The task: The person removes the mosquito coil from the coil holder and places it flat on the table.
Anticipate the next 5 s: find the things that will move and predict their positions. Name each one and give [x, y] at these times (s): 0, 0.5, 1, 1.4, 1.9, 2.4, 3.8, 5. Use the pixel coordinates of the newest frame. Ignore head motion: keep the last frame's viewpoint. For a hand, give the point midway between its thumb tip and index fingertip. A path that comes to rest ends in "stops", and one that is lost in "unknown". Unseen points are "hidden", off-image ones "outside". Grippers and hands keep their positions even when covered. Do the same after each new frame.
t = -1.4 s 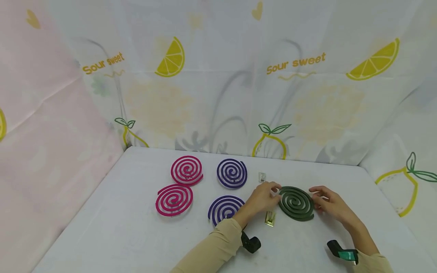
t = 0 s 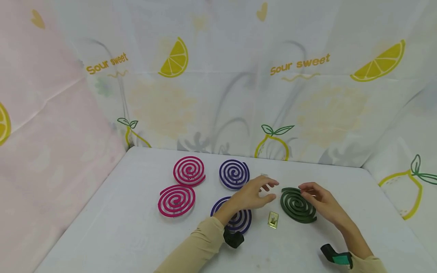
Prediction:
left hand: [273, 191] [265, 190] [257, 191] [247, 191] [231, 192] [224, 197] [222, 200] [220, 203]
right hand: [298, 192] [292, 193] [286, 194] [280, 196] [273, 199] [262, 203] [244, 213] [241, 216]

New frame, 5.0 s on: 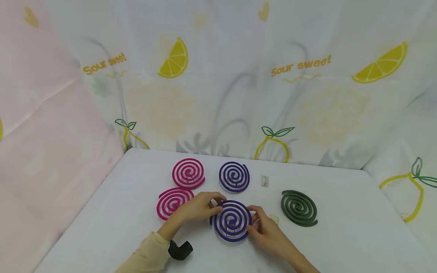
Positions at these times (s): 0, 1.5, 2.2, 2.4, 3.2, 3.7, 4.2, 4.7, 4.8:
purple mosquito coil: [231, 221] [233, 214] [239, 212] [239, 212] [242, 211] stops
left hand: [220, 206] [221, 199] [222, 198] [223, 198] [225, 198] stops
right hand: [242, 220] [243, 213] [251, 208] [252, 208] [254, 204] stops

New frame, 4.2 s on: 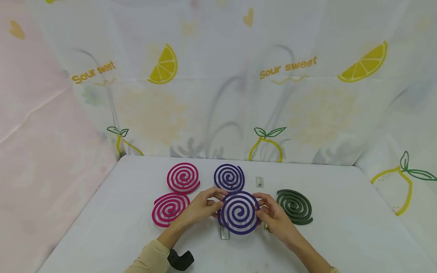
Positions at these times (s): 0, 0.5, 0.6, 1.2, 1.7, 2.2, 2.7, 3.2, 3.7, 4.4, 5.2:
purple mosquito coil: [239, 212] [240, 212] [240, 212] [241, 212] [245, 208] [252, 202] [259, 196] [268, 192] [269, 191] [271, 193] [277, 195]
left hand: [222, 201] [223, 202] [223, 201] [223, 201] [227, 198] [234, 192] [240, 187] [249, 183] [250, 182] [253, 185] [258, 188]
right hand: [250, 204] [251, 205] [251, 204] [252, 204] [256, 200] [263, 195] [271, 189] [280, 185] [281, 184] [284, 186] [288, 187]

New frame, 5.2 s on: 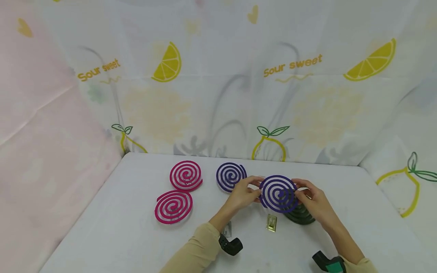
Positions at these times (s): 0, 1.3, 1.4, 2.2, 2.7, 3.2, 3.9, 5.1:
purple mosquito coil: [279, 194] [292, 199] [293, 201] [296, 204] stops
left hand: [260, 187] [272, 194] [273, 195] [276, 200] [276, 199] [275, 197] [270, 191] [249, 181]
right hand: [291, 187] [301, 192] [302, 193] [302, 195] [303, 193] [301, 190] [291, 190] [267, 188]

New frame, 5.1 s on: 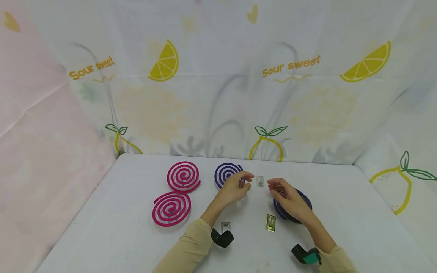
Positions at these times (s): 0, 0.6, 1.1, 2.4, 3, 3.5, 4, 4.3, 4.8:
purple mosquito coil: [229, 177] [229, 177] [229, 177] [230, 178] [232, 177] [232, 176] [235, 175] [238, 176] [242, 178]
left hand: [248, 182] [240, 178] [228, 169] [218, 169] [218, 169] [217, 168] [219, 169] [219, 169] [223, 171]
right hand: [266, 188] [260, 185] [254, 181] [241, 180] [242, 177] [242, 176] [245, 174] [248, 172] [253, 174]

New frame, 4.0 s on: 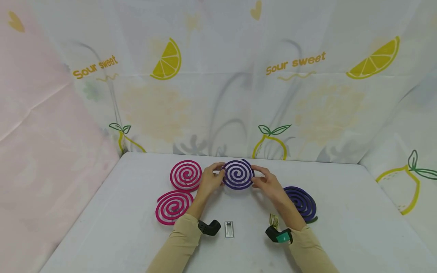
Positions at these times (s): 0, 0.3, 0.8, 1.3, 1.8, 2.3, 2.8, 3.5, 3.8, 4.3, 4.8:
purple mosquito coil: [238, 174] [241, 175] [245, 177] [248, 179] [252, 181] [254, 183] [257, 185] [263, 186] [264, 187] [267, 188] [273, 189]
left hand: [221, 168] [222, 168] [226, 170] [231, 173] [234, 176] [236, 177] [240, 180] [245, 182] [246, 183] [250, 184] [255, 184]
right hand: [248, 173] [252, 171] [256, 173] [260, 175] [264, 175] [264, 177] [268, 178] [272, 180] [274, 181] [279, 182] [284, 183]

